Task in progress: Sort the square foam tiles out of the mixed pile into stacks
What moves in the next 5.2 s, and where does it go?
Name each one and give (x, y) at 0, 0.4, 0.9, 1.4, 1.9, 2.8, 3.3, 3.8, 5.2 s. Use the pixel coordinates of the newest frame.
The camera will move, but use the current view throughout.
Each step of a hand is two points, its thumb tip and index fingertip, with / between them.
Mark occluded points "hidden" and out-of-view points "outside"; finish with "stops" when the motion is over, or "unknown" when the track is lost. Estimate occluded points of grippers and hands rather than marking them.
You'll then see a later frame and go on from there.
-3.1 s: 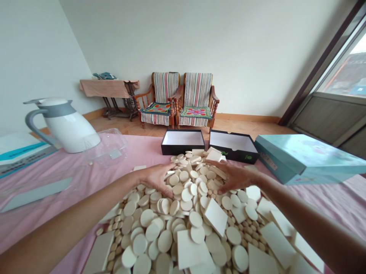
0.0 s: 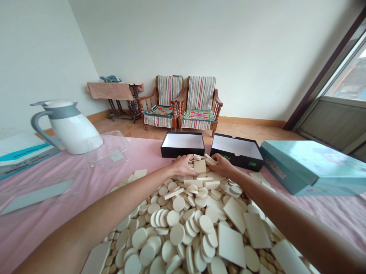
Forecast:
pile of mixed cream foam pieces: (194, 221) (195, 219) (192, 235) (194, 264) (195, 252) (196, 254) (195, 237) (201, 232) (207, 240)
left hand: (198, 176)/(194, 156) (192, 174)/(197, 156) (176, 191)/(188, 169) outside/(121, 248) outside/(143, 258) (123, 220)/(125, 193) (100, 218)/(106, 199) (113, 273)/(125, 200) (100, 254)/(118, 221)
right hand: (210, 169)/(209, 162) (210, 172)/(204, 168) unknown

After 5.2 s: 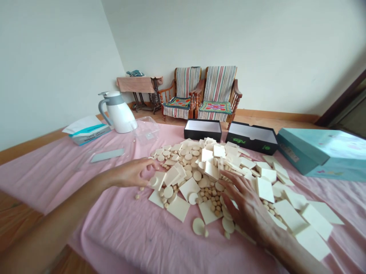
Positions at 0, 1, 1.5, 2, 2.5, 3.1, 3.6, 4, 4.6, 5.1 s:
pile of mixed cream foam pieces: (220, 183) (221, 184) (220, 183) (217, 181) (215, 183) (214, 181) (212, 183) (211, 182) (207, 180) (205, 178)
left hand: (153, 183)/(159, 170) (160, 199)/(163, 179) (165, 176)/(166, 159) (183, 216)/(195, 181) (184, 166)/(188, 155) (197, 164)/(201, 157) (168, 157)/(170, 156) (164, 156)/(168, 155) (167, 156)/(170, 152) (245, 245)/(253, 217)
right hand: (227, 193)/(217, 183) outside (192, 171)/(187, 172) (223, 194)/(214, 189) (279, 208)/(281, 190) (226, 187)/(227, 157) (201, 171)/(205, 148) (178, 176)/(181, 156) (247, 177)/(238, 169) (317, 240)/(297, 190)

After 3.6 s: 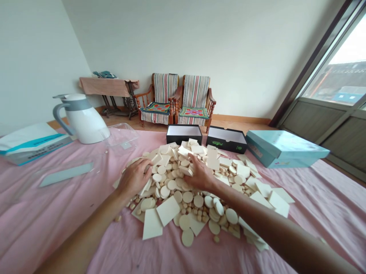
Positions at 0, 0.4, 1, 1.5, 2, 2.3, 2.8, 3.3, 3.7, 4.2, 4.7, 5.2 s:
pile of mixed cream foam pieces: (197, 187) (196, 187) (193, 186) (190, 184) (188, 182) (187, 182) (188, 185) (191, 185) (191, 185) (191, 185) (199, 185) (193, 183)
left hand: (150, 168)/(153, 166) (146, 166)/(150, 164) (149, 167)/(152, 161) (233, 243)/(237, 214) (269, 246)/(270, 234) (230, 195)/(235, 186) outside/(263, 241) (246, 249)/(255, 236) (244, 245)/(253, 237) (262, 251)/(266, 236) (298, 262)/(286, 243) (229, 196)/(237, 191)
right hand: (186, 177)/(189, 154) (163, 187)/(165, 165) (228, 177)/(219, 170) (282, 221)/(265, 182) (267, 202)/(256, 189) (253, 169)/(246, 164) (299, 188)/(303, 182) (309, 192)/(311, 183) (309, 192)/(310, 186) (309, 228)/(311, 235) (248, 164)/(243, 161) (261, 181)/(257, 164)

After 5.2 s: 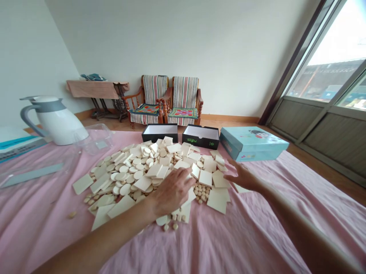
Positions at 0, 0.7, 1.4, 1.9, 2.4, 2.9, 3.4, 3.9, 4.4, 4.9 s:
cream square foam tile: hidden (214, 154) (214, 154) (214, 154) (211, 156) (208, 158) (214, 164) (212, 171) (215, 151) (213, 158)
left hand: (185, 189)/(193, 184) (172, 177)/(173, 163) (171, 176)/(172, 163) (170, 177)/(171, 167) (169, 177)/(171, 167) (168, 175)/(171, 167) (168, 176)/(171, 168) (166, 179)/(170, 170) stops
right hand: (225, 175)/(225, 160) (204, 163)/(198, 158) (207, 145)/(204, 140) (208, 139)/(204, 139) unknown

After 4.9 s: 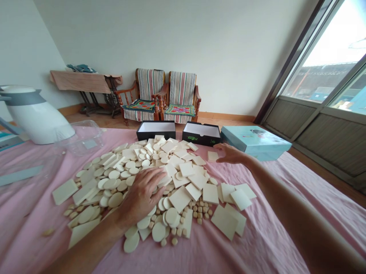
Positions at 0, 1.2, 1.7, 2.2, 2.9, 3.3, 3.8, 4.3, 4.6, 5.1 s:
cream square foam tile: (241, 199) (218, 153) (212, 156) (213, 157) (216, 158) (216, 158) (216, 158) (216, 158) hidden hidden
cream square foam tile: (246, 192) (246, 192) (246, 192) (246, 192) (242, 189) (239, 184) (231, 192) (220, 154) (215, 157) (216, 157)
cream square foam tile: (229, 193) (229, 193) (229, 193) (229, 193) (229, 193) (229, 193) (230, 194) (220, 157) (215, 158) (216, 159)
right hand: (217, 162)/(213, 151) (218, 160)/(214, 148) (210, 163)/(205, 151) unknown

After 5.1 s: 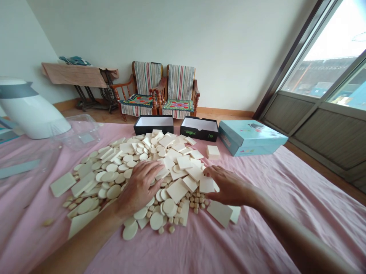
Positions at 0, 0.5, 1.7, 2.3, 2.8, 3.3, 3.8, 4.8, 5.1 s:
cream square foam tile: (206, 184) (220, 180) (226, 158) (226, 161) stops
cream square foam tile: (217, 186) (220, 182) (226, 160) (226, 163) stops
right hand: (207, 195)/(203, 175) (216, 184)/(221, 178) (229, 166)/(221, 155) (229, 168)/(220, 157) (222, 162)/(215, 144) (211, 163)/(203, 148) (224, 163)/(214, 146) (239, 219)/(217, 202) (238, 225)/(213, 196)

